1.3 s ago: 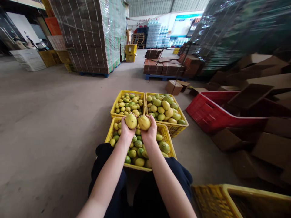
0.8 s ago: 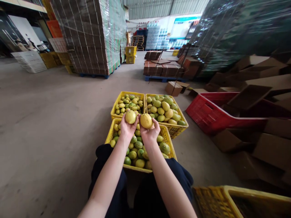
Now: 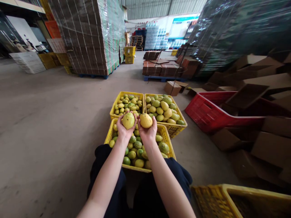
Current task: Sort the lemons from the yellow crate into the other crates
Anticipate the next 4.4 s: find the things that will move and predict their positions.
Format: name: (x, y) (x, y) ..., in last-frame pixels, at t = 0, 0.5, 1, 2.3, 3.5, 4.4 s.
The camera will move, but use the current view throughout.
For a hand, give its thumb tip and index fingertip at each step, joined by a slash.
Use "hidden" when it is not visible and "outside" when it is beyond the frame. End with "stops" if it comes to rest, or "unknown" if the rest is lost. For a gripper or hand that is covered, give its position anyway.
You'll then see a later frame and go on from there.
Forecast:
yellow lemon: (146, 121) (144, 120) (144, 121) (154, 118) (147, 122) (144, 124)
right hand: (153, 116)/(146, 114) (148, 116)/(147, 115) (150, 115)/(149, 117) (159, 115)/(156, 113) (151, 116)/(149, 116) (148, 117)/(147, 118)

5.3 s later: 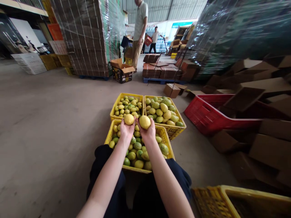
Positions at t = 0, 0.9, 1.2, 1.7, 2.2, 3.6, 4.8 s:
yellow lemon: (129, 119) (130, 119) (130, 119) (131, 119) (130, 119) (123, 123) (107, 120)
yellow lemon: (145, 122) (143, 121) (143, 121) (144, 121) (142, 121) (139, 127) hidden
left hand: (123, 117)/(128, 113) (124, 118)/(130, 115) (125, 118)/(130, 114) (124, 118)/(130, 114) (125, 117)/(131, 114) (118, 121)/(121, 116) (103, 118)/(106, 114)
right hand: (150, 117)/(146, 116) (149, 117)/(143, 117) (149, 119)/(143, 118) (149, 120)/(143, 118) (147, 118)/(145, 117) (141, 120)/(139, 120) (137, 130)/(136, 131)

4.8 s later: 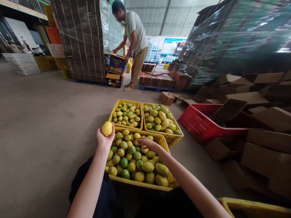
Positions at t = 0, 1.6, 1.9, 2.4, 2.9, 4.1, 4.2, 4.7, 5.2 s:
yellow lemon: (107, 128) (149, 110) stops
green lemon: hidden hidden hidden hidden hidden (118, 132) (117, 130) (116, 125) (115, 124)
left hand: (102, 126)/(105, 122) (152, 109)/(150, 108) (148, 113)/(148, 109) (125, 132)/(126, 133) (124, 151)/(123, 149) (121, 136)/(115, 129) (120, 134)/(113, 128) (120, 129)/(113, 124) (121, 128)/(116, 124)
right hand: (138, 140)/(136, 140) (158, 160)/(153, 156) (156, 161)/(152, 156) (148, 159)/(145, 155) (138, 161)/(136, 153) (131, 147)/(132, 145) (130, 149)/(130, 145) (128, 149)/(130, 145) (133, 145)/(136, 142)

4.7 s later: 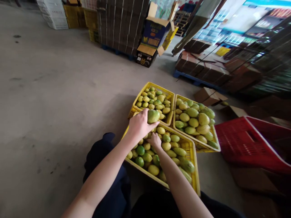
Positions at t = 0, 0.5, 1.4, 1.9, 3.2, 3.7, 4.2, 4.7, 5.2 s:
green lemon: (153, 116) (153, 115) (156, 136) (174, 198) (160, 136) (167, 148) (199, 150) (186, 147) (188, 150)
large bumpy yellow lemon: hidden (162, 140) outside outside (184, 150) (176, 143) (166, 137) stops
left hand: (158, 122)/(148, 112) (161, 123)/(153, 114) (166, 145)/(158, 130) (176, 208)/(173, 180) (161, 128)/(165, 128) (166, 138)/(169, 138) (162, 127)/(170, 131) (162, 126)/(168, 130) (160, 129)/(167, 128)
right hand: (147, 139)/(150, 136) (161, 141)/(164, 138) outside outside (189, 139)/(183, 140) (174, 147)/(170, 138) (192, 149)/(194, 145) (188, 147)/(188, 144) (195, 146)/(187, 144)

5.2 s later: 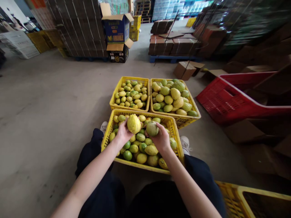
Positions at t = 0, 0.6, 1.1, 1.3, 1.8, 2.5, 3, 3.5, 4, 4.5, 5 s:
green lemon: (152, 128) (154, 134) (152, 135) (151, 131) (150, 129) (151, 131) stops
large bumpy yellow lemon: (134, 124) (135, 131) (134, 132) (131, 126) (133, 124) (134, 128) (135, 129) (134, 129) (133, 129) stops
left hand: (128, 118)/(134, 115) (136, 118)/(139, 125) (135, 119)/(138, 125) (128, 115)/(133, 115) (127, 119)/(134, 119) (132, 120)/(135, 121) (132, 120)/(133, 123) (133, 119)/(135, 122) (127, 122)/(131, 123) (127, 123)/(130, 123) (126, 121)/(128, 120)
right hand: (155, 122)/(152, 123) (155, 125)/(149, 130) (152, 124)/(147, 131) (155, 121)/(147, 124) (152, 124)/(146, 124) (153, 126)/(147, 127) stops

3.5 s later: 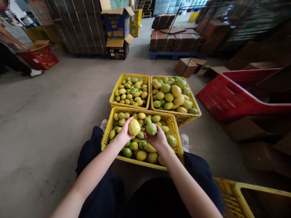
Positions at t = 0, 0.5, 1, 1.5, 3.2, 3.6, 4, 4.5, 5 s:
green lemon: (151, 129) (151, 129) (150, 129) (150, 130) (147, 129) (145, 125) (143, 123) (140, 120) (136, 120)
large bumpy yellow lemon: (134, 127) (133, 127) (133, 128) (131, 128) (134, 125) (136, 127) (138, 133) (153, 129) (148, 127)
left hand: (133, 117)/(135, 119) (128, 120)/(131, 121) (128, 121)/(130, 121) (126, 119)/(128, 118) (132, 116)/(134, 113) (127, 113)/(135, 116) (136, 118)/(140, 115) (143, 122)/(141, 116) (142, 122)/(133, 115)
right hand: (153, 124)/(147, 125) (153, 125)/(147, 125) (152, 125)/(147, 125) (152, 125)/(147, 125) (148, 122)/(146, 122) (141, 126)/(144, 119) (130, 142)/(137, 120) (150, 132)/(151, 120) (140, 132)/(147, 122)

